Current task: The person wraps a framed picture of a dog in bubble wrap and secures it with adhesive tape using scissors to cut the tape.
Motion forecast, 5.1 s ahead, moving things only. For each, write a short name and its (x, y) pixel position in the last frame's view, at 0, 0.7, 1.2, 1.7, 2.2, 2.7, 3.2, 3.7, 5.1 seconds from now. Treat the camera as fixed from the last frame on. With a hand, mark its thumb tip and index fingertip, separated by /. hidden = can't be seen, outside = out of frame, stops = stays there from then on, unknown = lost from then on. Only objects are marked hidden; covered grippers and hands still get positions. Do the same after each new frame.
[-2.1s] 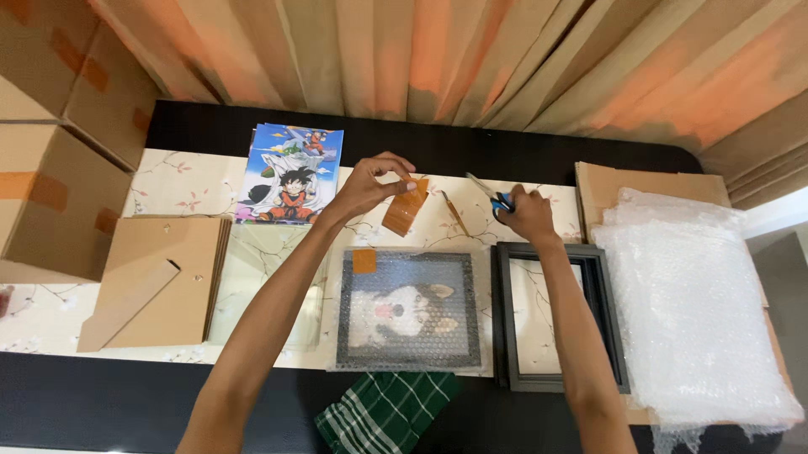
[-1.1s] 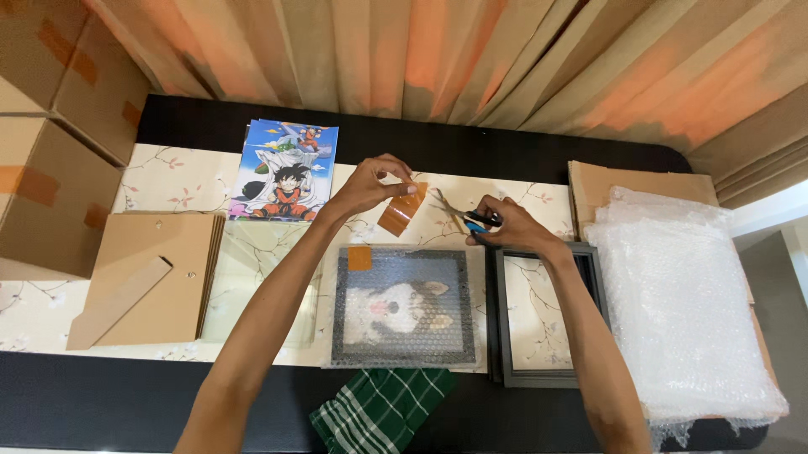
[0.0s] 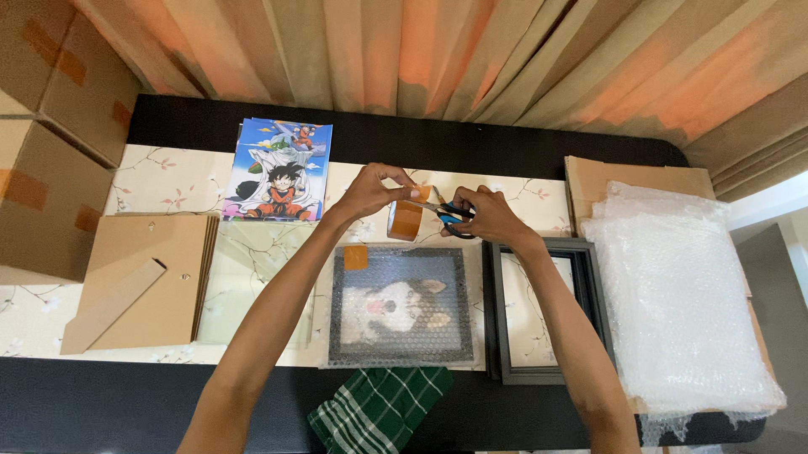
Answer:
brown packing tape roll: (405, 221) (400, 224) (395, 228) (401, 225) (418, 223) (412, 216) (388, 204) (383, 213) (373, 211)
blue-handled scissors: (442, 212) (437, 218) (428, 220) (430, 232) (446, 243) (473, 213) (461, 213) (471, 228) (471, 228)
cut piece of brown tape: hidden hidden hidden (403, 190) (408, 179) (404, 187) (381, 176) (389, 193) (462, 210)
left hand: (416, 195)/(418, 189) (410, 202)/(412, 199) (401, 206)/(404, 203) (401, 190)/(401, 186) (404, 233)/(406, 185) (408, 235)/(401, 193) (391, 222)/(373, 184) (381, 235)/(381, 198) (366, 224)/(365, 192)
right hand: (444, 234)/(456, 212) (440, 235)/(449, 220) (434, 236)/(440, 222) (430, 255)/(442, 230) (453, 261)/(461, 229) (475, 229)/(492, 216) (465, 225)/(472, 223) (390, 200)/(394, 180) (473, 225)/(481, 191)

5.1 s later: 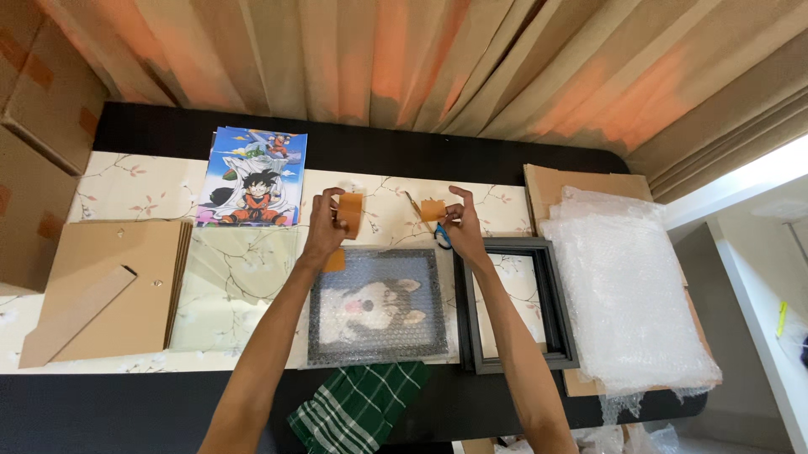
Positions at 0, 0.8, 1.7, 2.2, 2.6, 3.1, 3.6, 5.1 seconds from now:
cut piece of brown tape: (433, 209) (418, 213) (426, 230) (441, 220) (437, 227) (426, 242) hidden (422, 252)
left hand: (343, 225)/(342, 194) (397, 224)/(414, 211) (416, 231)/(414, 221) (407, 253)/(411, 247) (406, 262)/(413, 259) (403, 272)/(413, 263) (402, 272)/(412, 262) (404, 266)/(413, 260)
right hand: (444, 222)/(450, 191) (435, 232)/(436, 210) (436, 220)/(430, 221) (450, 215)/(448, 218) (445, 222)/(443, 225) (436, 244)/(434, 244) (432, 255)/(429, 254) (430, 267)/(426, 265)

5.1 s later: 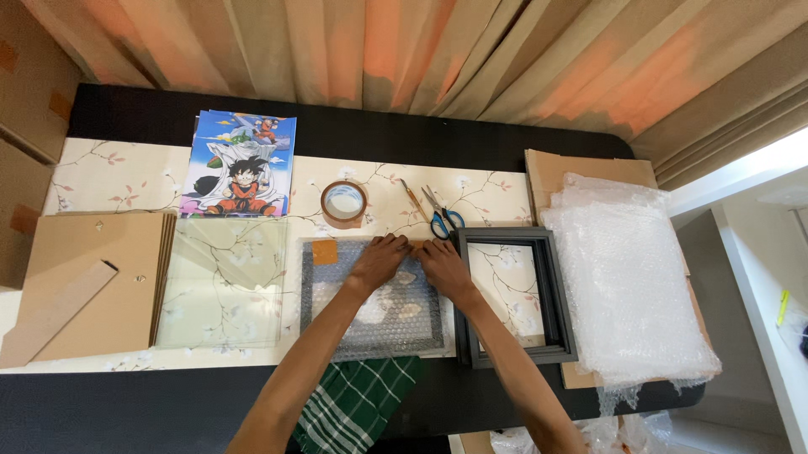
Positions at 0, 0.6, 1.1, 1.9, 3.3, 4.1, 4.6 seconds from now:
bubble-wrapped framed dog picture: (372, 298) (372, 298) (372, 298) (372, 298) (369, 301) (396, 259) (390, 146)
cut piece of brown tape: (415, 245) hidden hidden (419, 257) (419, 257) (462, 209) (442, 109)
left hand: (396, 259)/(406, 253) (393, 271)/(406, 258) (377, 280)/(388, 267) (310, 344)/(308, 314) (310, 284)/(303, 284) (325, 244)/(310, 234) (325, 144)/(323, 142)
right hand: (424, 261)/(420, 258) (412, 276)/(411, 250) (404, 278)/(409, 251) (412, 351)/(416, 324) (427, 293)/(431, 297) (461, 248)/(469, 251) (446, 165)/(452, 150)

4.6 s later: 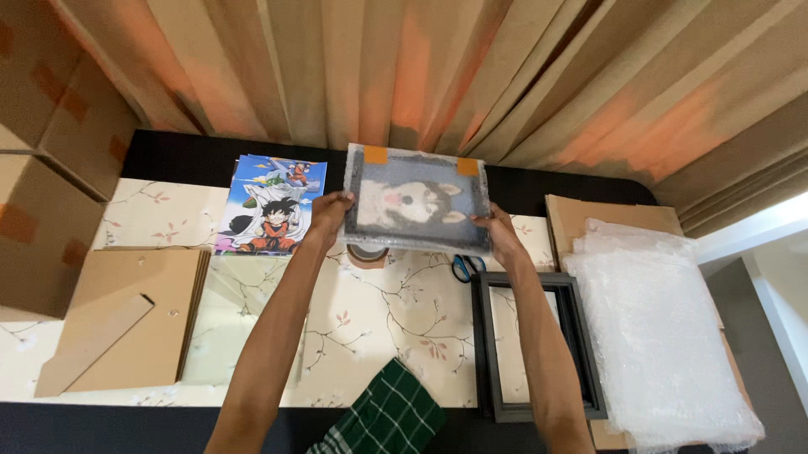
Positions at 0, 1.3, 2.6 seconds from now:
brown packing tape roll: (367, 255) (367, 255) (369, 280)
bubble-wrapped framed dog picture: (417, 201) (402, 182) (401, 201)
cut piece of brown tape: (467, 166) (443, 155) (446, 176)
left hand: (354, 195)/(352, 192) (354, 196)/(350, 182) (348, 306)/(359, 293)
right hand: (470, 219)/(475, 204) (449, 207)/(459, 198) (411, 350)/(413, 339)

